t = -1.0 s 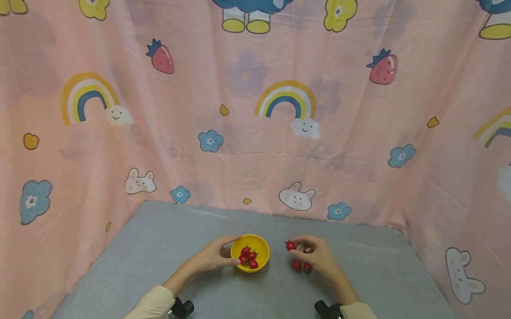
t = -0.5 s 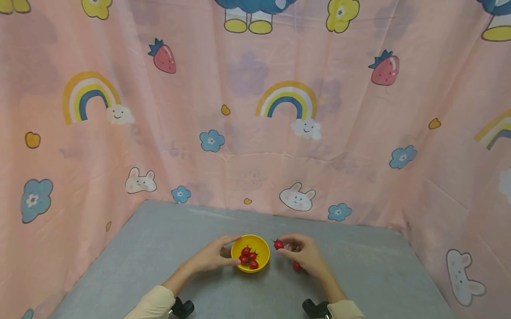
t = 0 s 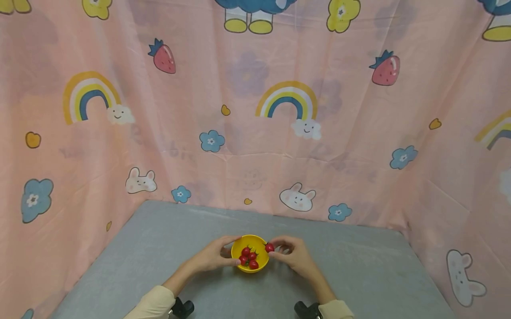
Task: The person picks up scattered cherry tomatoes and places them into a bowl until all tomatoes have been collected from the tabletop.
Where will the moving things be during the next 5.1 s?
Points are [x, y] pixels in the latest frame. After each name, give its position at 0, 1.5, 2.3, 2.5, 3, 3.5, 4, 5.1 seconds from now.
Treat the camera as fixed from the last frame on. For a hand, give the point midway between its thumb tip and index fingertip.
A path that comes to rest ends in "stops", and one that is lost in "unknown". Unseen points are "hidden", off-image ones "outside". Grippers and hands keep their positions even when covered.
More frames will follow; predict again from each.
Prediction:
red cherry tomato: [270, 248] [260, 260] stops
red cherry tomato: [308, 267] [308, 267] [308, 267] [308, 267] [308, 265] [312, 262] [308, 256] [281, 247]
right hand: [276, 247] [310, 250] [314, 262] [311, 265] [311, 264] [316, 260] [312, 256] [286, 246]

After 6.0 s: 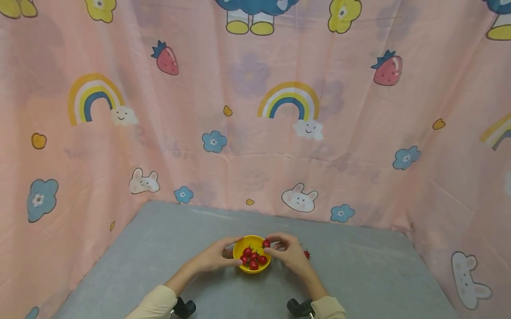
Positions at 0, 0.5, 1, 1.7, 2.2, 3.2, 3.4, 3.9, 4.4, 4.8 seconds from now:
red cherry tomato: [266, 244] [261, 254] stops
right hand: [273, 242] [278, 242] [296, 243] [313, 249] [310, 252] [312, 252] [313, 252] [316, 251] [316, 248] [312, 245]

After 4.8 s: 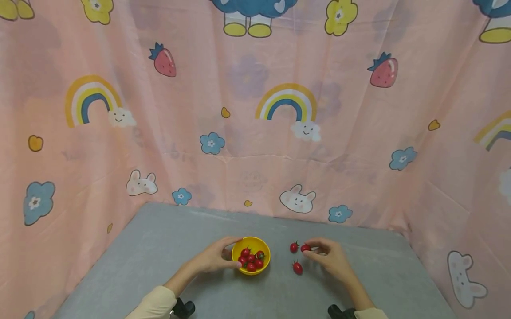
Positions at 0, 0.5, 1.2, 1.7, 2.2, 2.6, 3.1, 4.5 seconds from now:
red cherry tomato: [306, 248] [299, 245] [281, 244] [268, 248] [264, 256] [260, 260] stops
right hand: [310, 246] [304, 243] [286, 243] [273, 247] [269, 252] [281, 251] [301, 257] [301, 263]

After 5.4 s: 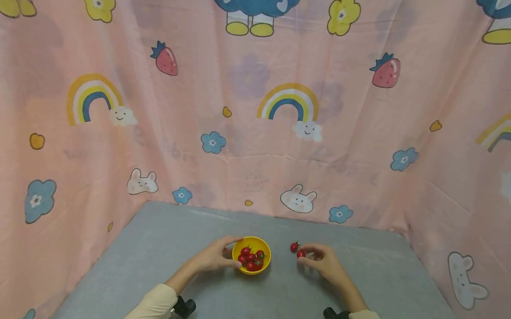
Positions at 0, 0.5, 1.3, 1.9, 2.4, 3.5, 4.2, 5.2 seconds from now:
red cherry tomato: [301, 253] [294, 250] [280, 243] [269, 240] [260, 239] [246, 253] stops
right hand: [305, 253] [299, 249] [285, 242] [275, 238] [267, 238] [298, 241] [299, 244] [298, 245]

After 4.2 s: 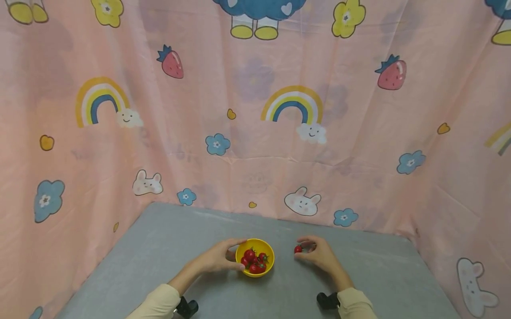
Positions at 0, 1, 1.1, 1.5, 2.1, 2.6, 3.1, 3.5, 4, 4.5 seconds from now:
red cherry tomato: [298, 250] [296, 248] [295, 248] [296, 249] [296, 247] [296, 241] [295, 243] [289, 242] [276, 240] [267, 248]
right hand: [303, 247] [302, 248] [302, 248] [301, 246] [300, 247] [300, 242] [299, 244] [293, 242] [280, 240] [272, 247]

